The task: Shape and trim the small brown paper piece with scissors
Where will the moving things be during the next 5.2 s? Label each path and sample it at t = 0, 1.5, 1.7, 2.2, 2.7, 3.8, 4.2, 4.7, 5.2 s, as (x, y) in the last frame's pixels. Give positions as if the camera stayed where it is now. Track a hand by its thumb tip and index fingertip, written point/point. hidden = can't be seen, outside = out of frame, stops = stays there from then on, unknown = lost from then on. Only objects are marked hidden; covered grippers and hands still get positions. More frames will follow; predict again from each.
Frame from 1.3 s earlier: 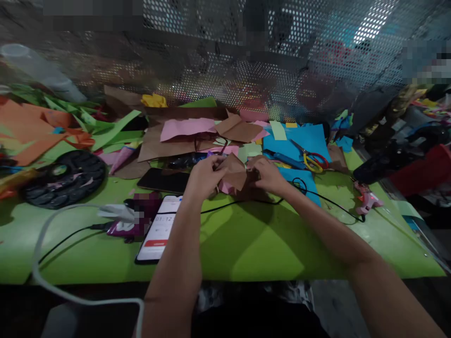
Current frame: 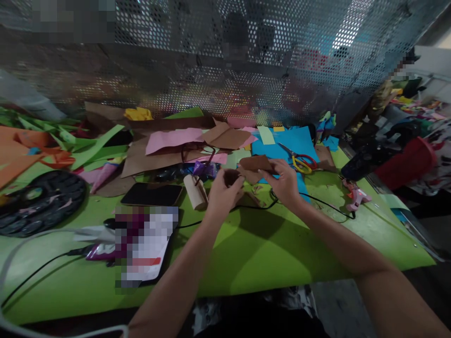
small brown paper piece: (254, 169) (246, 181) (251, 172) (245, 177) (251, 175) (251, 173) stops
left hand: (246, 177)/(238, 175) (243, 182)/(244, 174) (235, 169)/(241, 166) (246, 180)/(245, 174) (256, 192)/(256, 188) (256, 188)/(255, 196) (258, 185)/(255, 183) (257, 184)/(256, 183) (255, 184)/(252, 190)
right hand: (260, 171)/(259, 170) (260, 182)/(251, 182) (265, 177)/(258, 179) (257, 184)/(249, 182) (254, 184)/(256, 186) (256, 178)/(261, 178) (263, 170)/(267, 171) stops

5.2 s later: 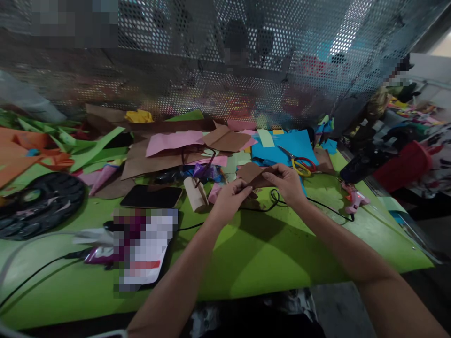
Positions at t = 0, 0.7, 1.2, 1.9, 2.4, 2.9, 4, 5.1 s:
left hand: (255, 187)/(252, 192) (243, 185)/(241, 193) (240, 179)/(236, 191) (253, 186)/(246, 197) (251, 187)/(249, 193) (244, 182)/(239, 192) unknown
right hand: (263, 173)/(266, 175) (253, 184)/(258, 187) (270, 166)/(276, 174) (262, 176)/(268, 176) (262, 176)/(267, 175) (271, 166)/(272, 167) (266, 183)/(267, 181) (261, 179)/(266, 179)

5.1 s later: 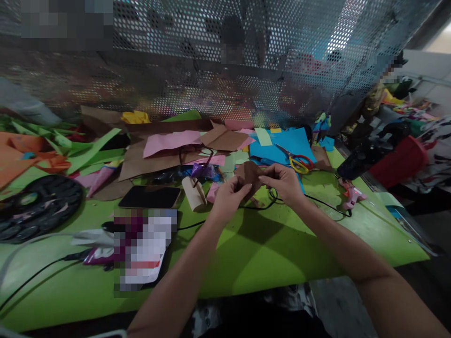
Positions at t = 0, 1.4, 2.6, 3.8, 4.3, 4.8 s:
small brown paper piece: (249, 177) (238, 177) (229, 178) (227, 182) (227, 182) (233, 182)
scissors with yellow and red handles: (294, 160) (305, 152) (263, 186) stops
left hand: (253, 185)/(246, 189) (238, 174)/(234, 177) (231, 169)/(226, 173) (229, 168)/(225, 174) (229, 169)/(225, 176) (236, 173)/(232, 178)
right hand: (258, 177)/(263, 177) (299, 155)/(299, 148) (258, 199)/(257, 189) (257, 202)/(255, 187) stops

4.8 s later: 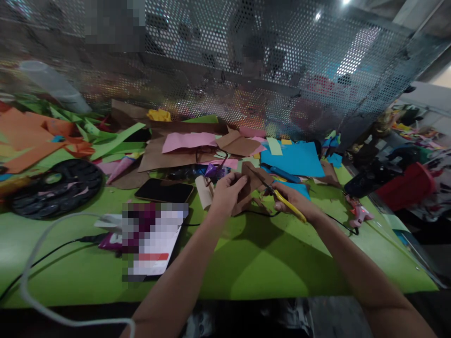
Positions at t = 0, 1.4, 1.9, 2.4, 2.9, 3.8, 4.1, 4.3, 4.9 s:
scissors with yellow and red handles: (277, 194) (278, 193) (279, 193) (296, 171) (299, 164) (309, 170) stops
left hand: (252, 177)/(246, 182) (255, 177)/(250, 182) (253, 177)/(250, 184) (249, 174)/(246, 181) (264, 191)/(254, 174) (255, 180)/(253, 177) (253, 177)/(252, 177) (252, 176)/(249, 177) (254, 179)/(249, 177)
right hand: (270, 206)/(265, 195) (269, 205)/(268, 194) (270, 204)/(269, 196) (290, 173)/(292, 167) (290, 168)/(289, 166) (266, 186)/(269, 189) (262, 194)/(268, 198) (281, 177)/(279, 180) (311, 175)/(313, 167)

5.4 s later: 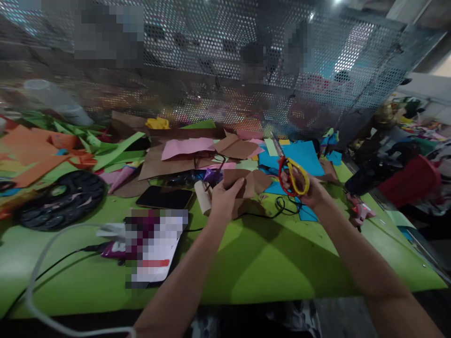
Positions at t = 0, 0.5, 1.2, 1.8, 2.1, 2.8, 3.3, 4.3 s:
scissors with yellow and red handles: (288, 169) (269, 190) (263, 194) (265, 193) stops
left hand: (246, 179)/(241, 177) (244, 177)/(239, 175) (244, 178)/(242, 175) (245, 178)/(241, 175) (245, 177)/(242, 175) (240, 175)/(238, 174) (239, 174)/(236, 172) (235, 172)/(230, 169)
right hand: (290, 170)/(284, 167) (267, 197)/(259, 190) (260, 203)/(262, 201) (260, 200)/(265, 202) (259, 203)/(267, 201) (258, 199)/(266, 199) (259, 201)/(264, 197) (259, 203)/(262, 197)

